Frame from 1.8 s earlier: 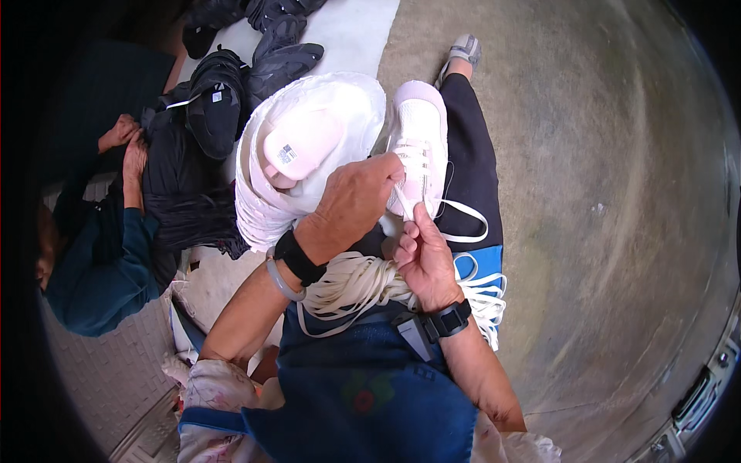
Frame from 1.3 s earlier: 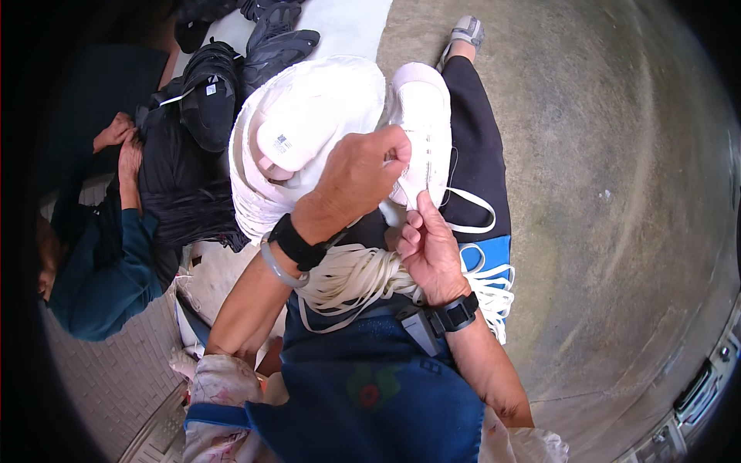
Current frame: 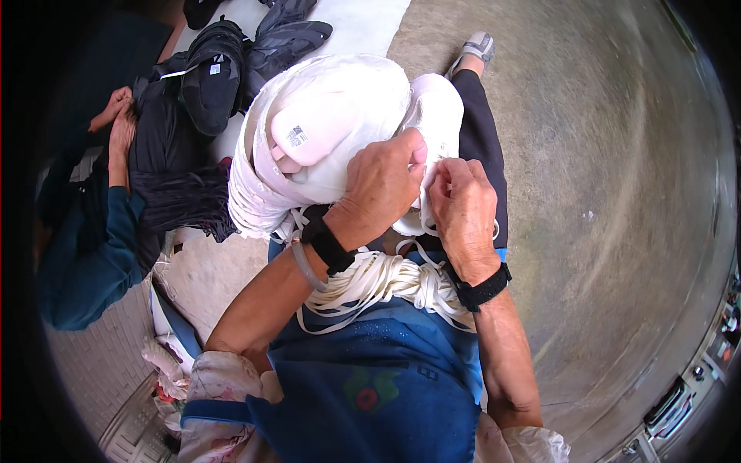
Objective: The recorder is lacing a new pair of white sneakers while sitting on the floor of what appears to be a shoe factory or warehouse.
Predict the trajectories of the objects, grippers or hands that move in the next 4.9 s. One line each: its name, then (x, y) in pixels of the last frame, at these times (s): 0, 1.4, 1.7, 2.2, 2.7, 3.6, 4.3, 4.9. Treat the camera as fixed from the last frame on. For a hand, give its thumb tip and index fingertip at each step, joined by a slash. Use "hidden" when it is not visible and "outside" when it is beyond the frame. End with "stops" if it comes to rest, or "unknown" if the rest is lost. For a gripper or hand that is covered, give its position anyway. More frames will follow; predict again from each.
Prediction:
white shoelace: (425, 185) (419, 158) (421, 162) (435, 171) (446, 177) (440, 176) (438, 176) (429, 172)
left hand: (418, 165)/(413, 156) (412, 168)/(431, 168) (414, 172)/(433, 171) (421, 182)/(434, 177) (423, 188)/(431, 184) (415, 223)/(426, 240) (399, 203)/(407, 230) (407, 216)/(410, 236)
right hand: (440, 175)/(442, 171) (446, 183)/(446, 179) (443, 186)/(445, 181) (492, 169)/(486, 171) (615, 201)/(605, 213) (491, 199)/(488, 201) (422, 218)/(428, 214) (458, 194)/(462, 181)

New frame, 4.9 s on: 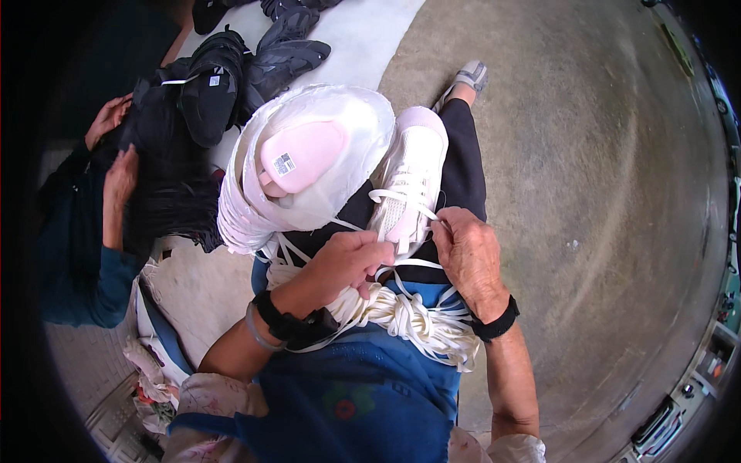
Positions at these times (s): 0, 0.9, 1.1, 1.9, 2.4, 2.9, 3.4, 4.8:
white shoelace: (410, 203) (410, 205) (409, 203) (410, 202) (419, 208) (425, 198) (417, 198) (416, 208)
left hand: (386, 246)/(388, 264) (375, 202)/(371, 209) (371, 217)/(361, 213) (391, 268)/(374, 274) (389, 221)/(398, 224) (392, 206)/(412, 203) (395, 219)/(413, 208) (390, 292)/(387, 305)
right hand: (437, 226)/(442, 213) (455, 223)/(458, 224) (456, 231)/(461, 231) (436, 234)/(443, 229) (425, 241)/(432, 237) (426, 233)/(434, 222) (439, 229)/(440, 227) (457, 222)/(459, 224)

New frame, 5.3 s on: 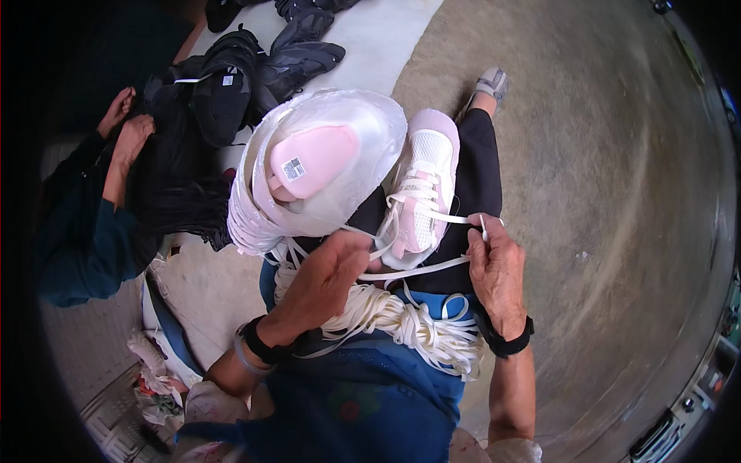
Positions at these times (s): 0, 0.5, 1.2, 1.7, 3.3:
white shoelace: (421, 212) (423, 212) (415, 212) (422, 214) (396, 201)
left hand: (365, 263)/(375, 268) (383, 211)/(382, 203) (384, 208)/(383, 198) (381, 202)/(377, 200) (371, 199)/(367, 196)
right hand: (472, 233)/(473, 221) (406, 248)/(415, 236) (481, 296)/(450, 309) (462, 265)/(453, 262) (405, 225)/(416, 213)

